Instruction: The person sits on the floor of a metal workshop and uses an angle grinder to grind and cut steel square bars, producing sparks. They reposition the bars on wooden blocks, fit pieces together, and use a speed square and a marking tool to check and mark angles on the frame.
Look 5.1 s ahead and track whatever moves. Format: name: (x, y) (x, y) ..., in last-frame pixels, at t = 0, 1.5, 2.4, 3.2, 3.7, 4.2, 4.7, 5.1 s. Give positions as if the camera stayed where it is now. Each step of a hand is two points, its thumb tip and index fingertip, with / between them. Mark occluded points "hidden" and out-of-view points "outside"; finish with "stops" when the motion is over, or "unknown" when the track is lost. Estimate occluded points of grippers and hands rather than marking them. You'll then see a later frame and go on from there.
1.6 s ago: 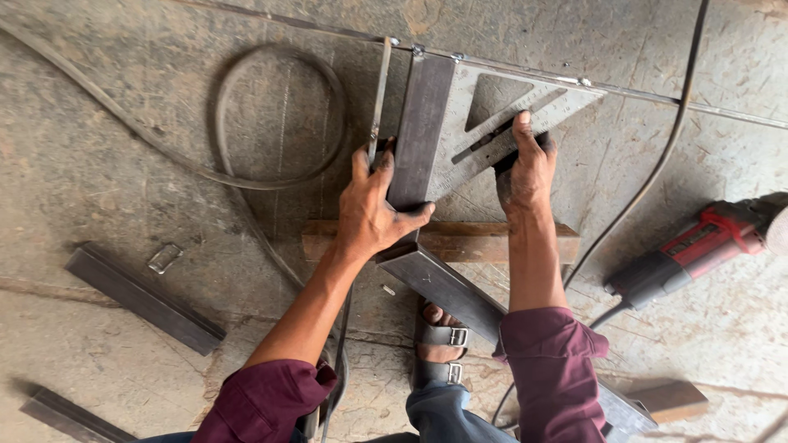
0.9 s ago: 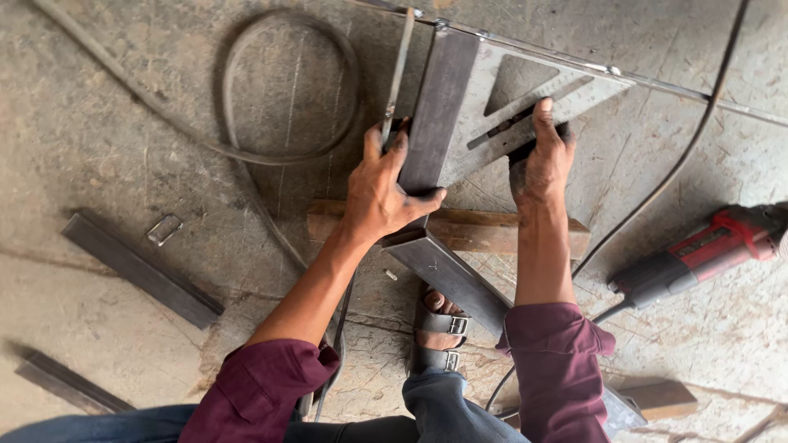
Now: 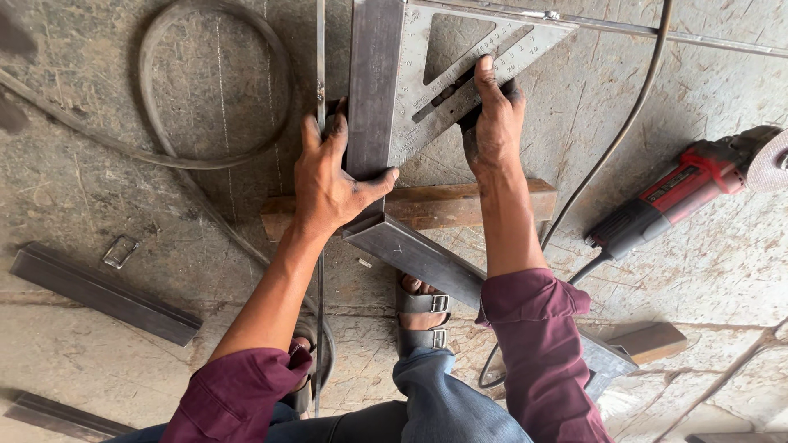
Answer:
silver triangular speed square: (458, 68) (500, 90) stops
left hand: (394, 173)/(344, 111) (393, 147)/(335, 80) (409, 141)/(358, 77) (413, 142)/(367, 78) (397, 166)/(351, 96) (390, 132)/(376, 82) (401, 101)/(377, 45) (417, 127)/(366, 52)
right hand: (489, 65)/(478, 60) outside (475, 301)/(477, 283) (388, 163)/(378, 125) (186, 238)/(174, 201) (158, 269)/(163, 237) (158, 248)/(146, 212) (450, 70)/(438, 40)

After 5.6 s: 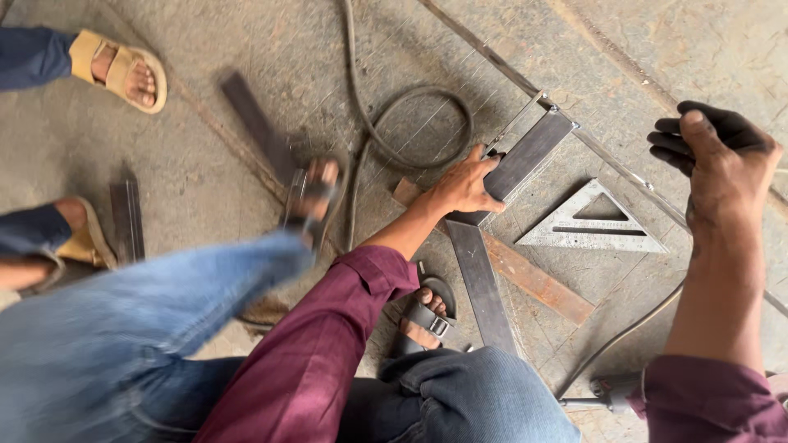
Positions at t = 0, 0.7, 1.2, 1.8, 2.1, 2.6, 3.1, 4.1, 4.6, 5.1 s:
silver triangular speed square: (593, 224) (593, 224) (593, 224) (596, 228) (596, 228) (583, 183) stops
left hand: (504, 214)/(496, 156) (496, 211)/(489, 154) (494, 220)/(487, 166) (496, 240)/(494, 182) (490, 240)/(484, 190) (488, 241)/(485, 184) (483, 243)/(480, 188) (480, 238)/(478, 184) (479, 239)/(474, 187) (475, 240)/(471, 188)
right hand: (691, 117)/(686, 110) (686, 152)/(680, 144) (582, 241)/(630, 265) (594, 252)/(618, 272) (594, 278)/(604, 273) (579, 228)/(585, 226) (572, 224)/(579, 222) (566, 219)/(568, 219) (566, 220)/(571, 218) (558, 219)/(564, 219)

